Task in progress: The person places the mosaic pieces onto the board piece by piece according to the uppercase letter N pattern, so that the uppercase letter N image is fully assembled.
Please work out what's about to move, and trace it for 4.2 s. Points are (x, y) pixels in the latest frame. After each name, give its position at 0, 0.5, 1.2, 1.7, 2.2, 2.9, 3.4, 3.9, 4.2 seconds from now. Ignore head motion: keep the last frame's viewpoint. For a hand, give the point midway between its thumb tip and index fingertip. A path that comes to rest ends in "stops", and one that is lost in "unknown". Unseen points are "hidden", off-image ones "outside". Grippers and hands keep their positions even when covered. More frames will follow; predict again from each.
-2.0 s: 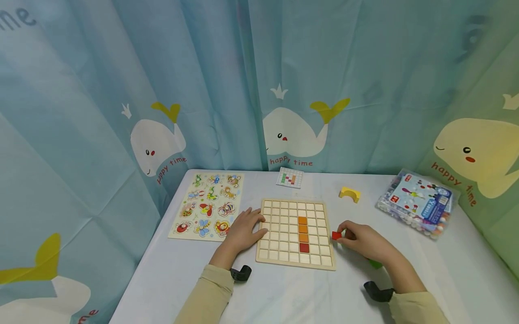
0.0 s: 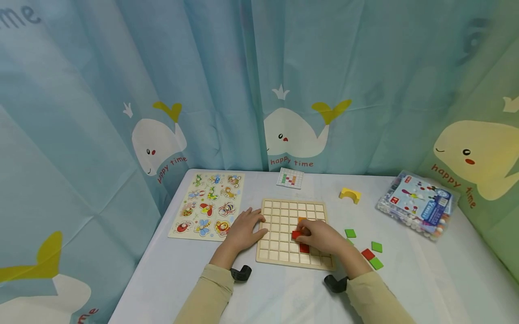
right hand: (307, 237) (305, 238) (304, 239) (304, 239) (307, 237) (331, 234) (354, 237) (371, 244) (376, 249)

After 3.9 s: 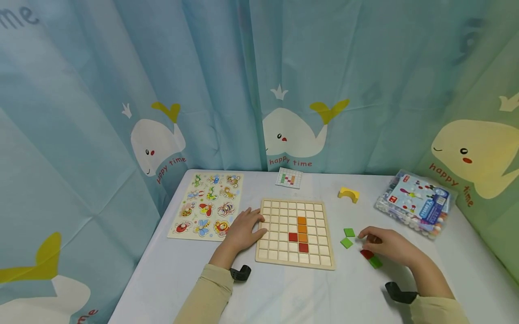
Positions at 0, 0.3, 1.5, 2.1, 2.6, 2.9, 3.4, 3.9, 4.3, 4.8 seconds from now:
red square mosaic tile: (367, 254) (367, 254) (367, 252) (367, 249) (367, 249) (366, 248) (364, 245) (348, 236) (333, 232) (317, 229)
right hand: (370, 243) (374, 248) (376, 252) (376, 250) (376, 251) (375, 251) (373, 246) (357, 237) (343, 235) (328, 231)

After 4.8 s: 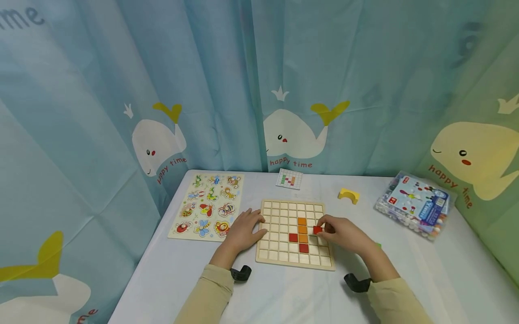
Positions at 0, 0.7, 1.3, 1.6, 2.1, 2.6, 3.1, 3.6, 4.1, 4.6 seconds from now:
red square mosaic tile: (317, 229) (296, 226) (288, 225) (286, 224) stops
right hand: (328, 232) (306, 228) (298, 227) (295, 227) (294, 228) (294, 228) (305, 224) (336, 222) (354, 227) (357, 233)

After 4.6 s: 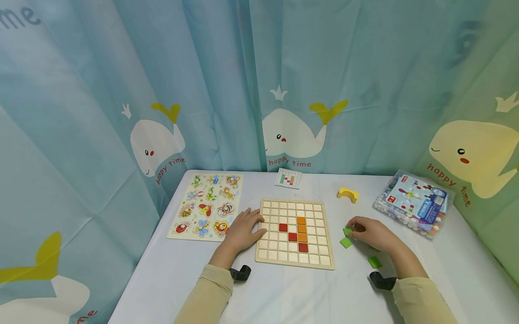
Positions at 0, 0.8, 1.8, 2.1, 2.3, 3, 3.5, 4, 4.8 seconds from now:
green square mosaic tile: (347, 231) (347, 231) (348, 232) (347, 230) (344, 227) (321, 223) (304, 220) (290, 218) (278, 215)
right hand: (357, 232) (356, 233) (356, 233) (356, 231) (354, 229) (331, 224) (312, 221) (299, 218) (286, 217)

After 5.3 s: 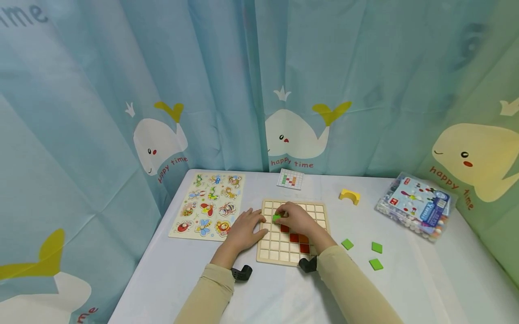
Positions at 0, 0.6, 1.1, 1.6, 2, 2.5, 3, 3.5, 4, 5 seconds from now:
right hand: (285, 219) (285, 220) (285, 219) (290, 219) (307, 220) (338, 225) (349, 233) (355, 237) (358, 241) (357, 243)

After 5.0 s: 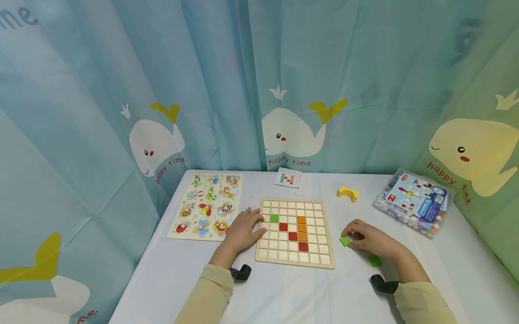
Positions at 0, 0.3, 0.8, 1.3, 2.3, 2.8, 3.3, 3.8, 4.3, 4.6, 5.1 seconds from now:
green square mosaic tile: (345, 240) (345, 240) (345, 238) (342, 231) (306, 220) (290, 221) (280, 221) (275, 223) stops
right hand: (355, 240) (355, 240) (356, 238) (353, 231) (317, 221) (300, 221) (291, 221) (284, 224) stops

